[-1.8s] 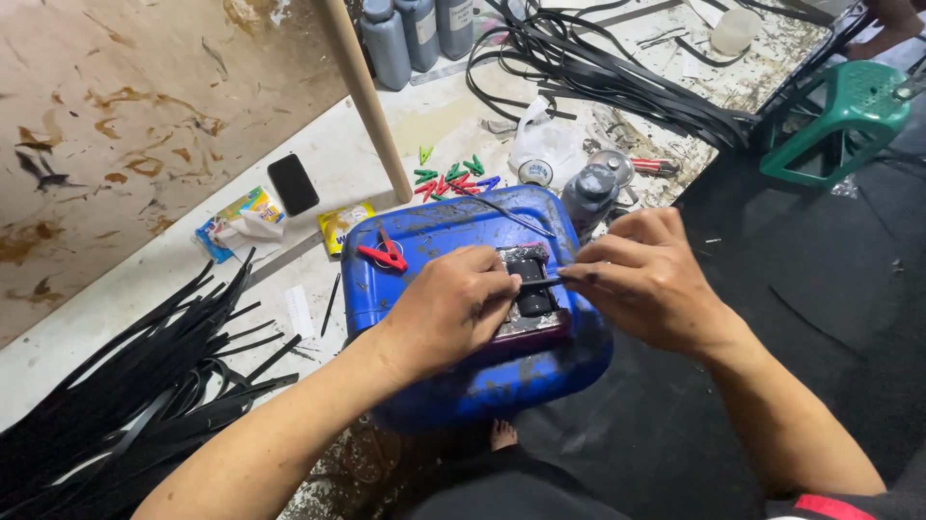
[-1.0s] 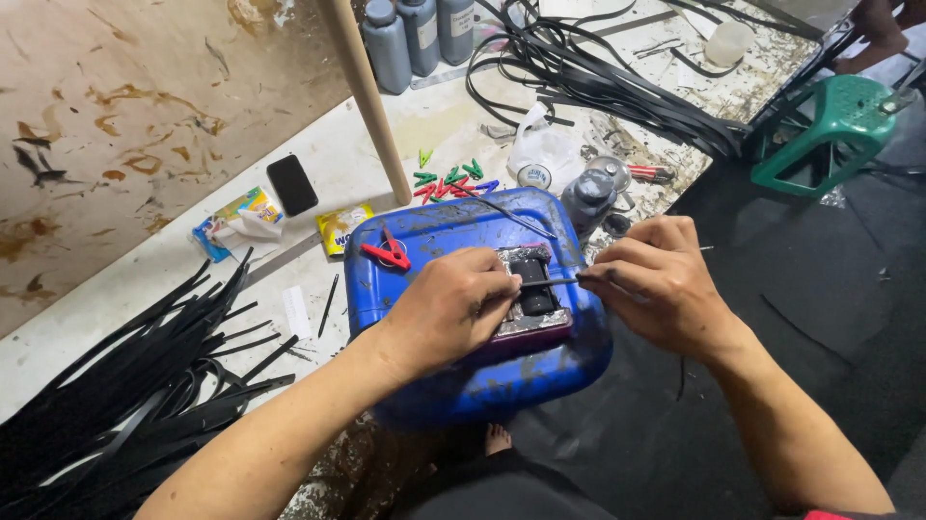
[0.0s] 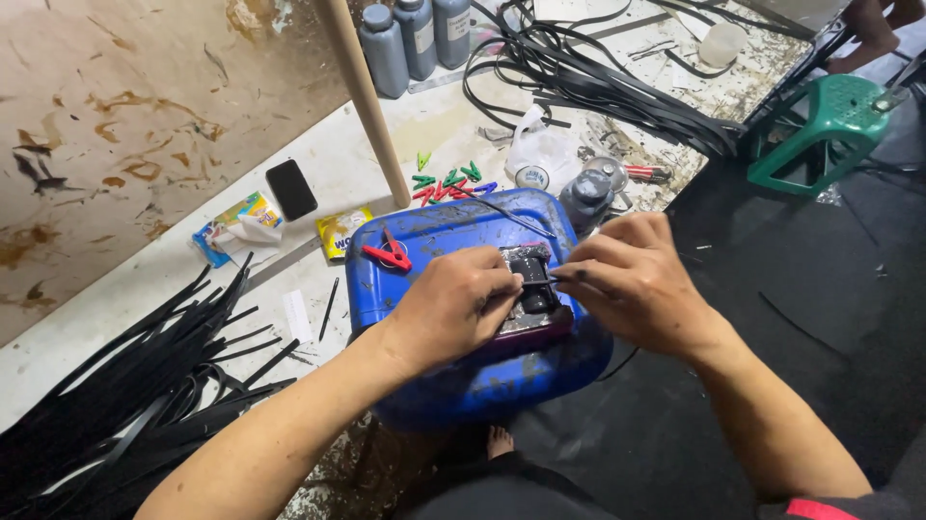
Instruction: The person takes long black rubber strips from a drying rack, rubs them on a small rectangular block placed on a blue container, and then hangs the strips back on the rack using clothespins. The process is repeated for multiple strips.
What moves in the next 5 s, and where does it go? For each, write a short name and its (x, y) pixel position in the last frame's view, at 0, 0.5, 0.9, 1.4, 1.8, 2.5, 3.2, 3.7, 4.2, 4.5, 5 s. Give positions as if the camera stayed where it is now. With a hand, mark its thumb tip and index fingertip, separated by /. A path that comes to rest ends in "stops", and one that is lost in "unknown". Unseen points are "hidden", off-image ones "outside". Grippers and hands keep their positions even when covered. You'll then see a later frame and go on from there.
right hand: (554, 278)/(564, 282) (542, 277)/(550, 281) (550, 277)/(560, 281) (543, 282)/(556, 285) (546, 281)/(557, 282) (572, 281)/(582, 282) (553, 282)/(567, 283) (572, 285)/(583, 282) (573, 283)/(586, 282) (556, 288)/(572, 289) (573, 288)/(584, 287)

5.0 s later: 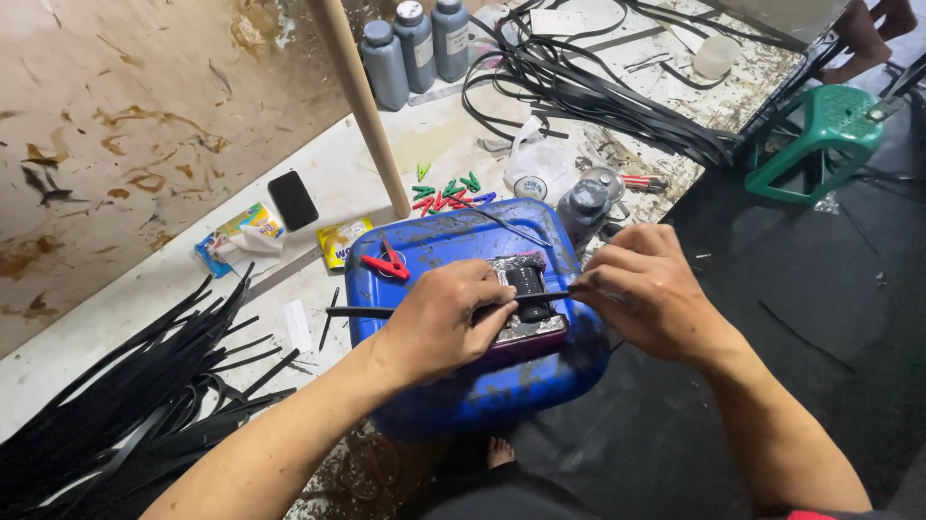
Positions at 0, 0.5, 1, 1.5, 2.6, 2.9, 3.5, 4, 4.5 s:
long black rubber strip: (546, 296) (542, 296) (528, 299) (526, 300) (561, 296) (583, 295) (592, 294) (585, 296) (582, 298)
left hand: (509, 305)/(506, 309) (506, 303)/(510, 307) (509, 305)/(513, 307) (514, 309)/(517, 311) (526, 298)/(520, 309) (542, 290)/(537, 300) (539, 305)/(539, 299) (549, 301)/(551, 285) (542, 304)/(559, 276)
right hand: (567, 297)/(578, 295) (560, 295)/(573, 296) (537, 299)/(553, 298) (536, 300)/(551, 303) (583, 293)/(587, 296) (603, 294)/(610, 296) (609, 289)/(636, 295) (602, 292)/(636, 302) (602, 291)/(630, 307)

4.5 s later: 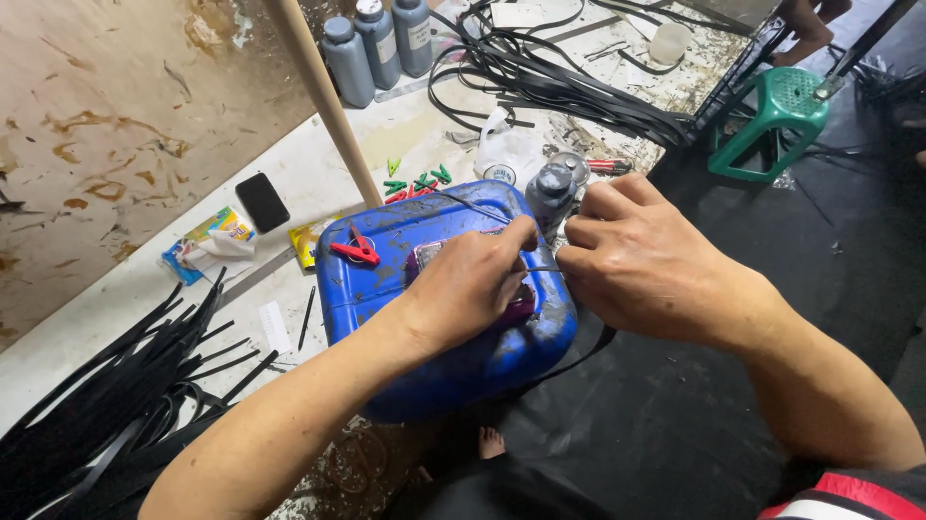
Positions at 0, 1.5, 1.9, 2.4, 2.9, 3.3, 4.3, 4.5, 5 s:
long black rubber strip: (547, 269) outside outside outside outside outside outside outside outside
left hand: (511, 279)/(524, 250) outside outside outside outside outside outside outside outside
right hand: (564, 260)/(591, 272) outside outside outside outside outside outside outside outside

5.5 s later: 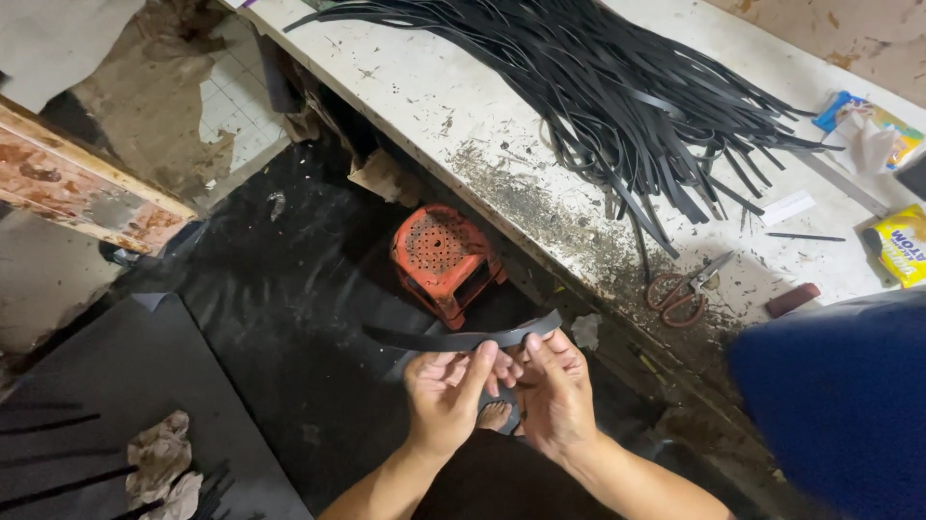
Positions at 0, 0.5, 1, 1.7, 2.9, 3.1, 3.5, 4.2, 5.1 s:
long black rubber strip: (485, 339) (475, 343) (469, 351) (469, 359) (478, 356) (481, 346) (484, 337) (470, 347) (380, 347)
left hand: (490, 349)/(501, 369) (468, 355)/(479, 375) (488, 361)/(501, 374) (478, 365)/(494, 384) (476, 366)/(492, 387) (442, 366)/(458, 386) (422, 367)/(433, 376) (455, 366)/(458, 382) (392, 354)/(388, 378)
right hand: (532, 337)/(530, 355) (548, 328)/(550, 355) (529, 344)/(526, 362) (535, 342)/(533, 365) (541, 342)/(548, 366) (588, 316)/(582, 333) (614, 296)/(619, 307) (540, 318)/(553, 334) (443, 310)/(462, 323)

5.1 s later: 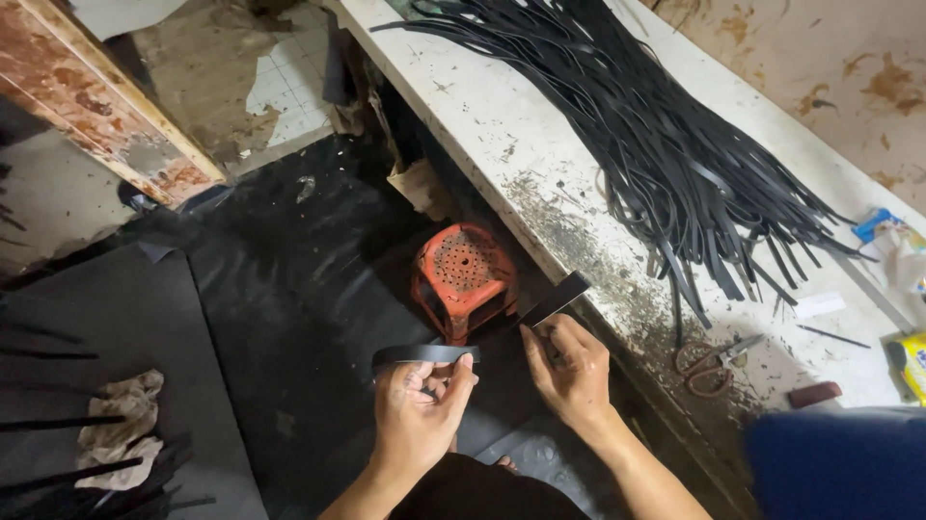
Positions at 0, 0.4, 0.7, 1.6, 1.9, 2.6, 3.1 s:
long black rubber strip: (457, 354) (416, 335) (402, 329) (353, 335) (347, 335) (350, 325) (350, 316)
left hand: (471, 363)/(461, 386) (430, 343)/(419, 368) (416, 338)/(409, 352) (362, 341)/(358, 362) (357, 342)/(354, 359) (361, 332)/(356, 353) (359, 323)/(355, 342)
right hand: (524, 331)/(540, 348) (482, 314)/(500, 330) (470, 310)/(486, 325) (425, 311)/(444, 329) (422, 310)/(441, 327) (429, 303)/(444, 317) (427, 295)/(446, 311)

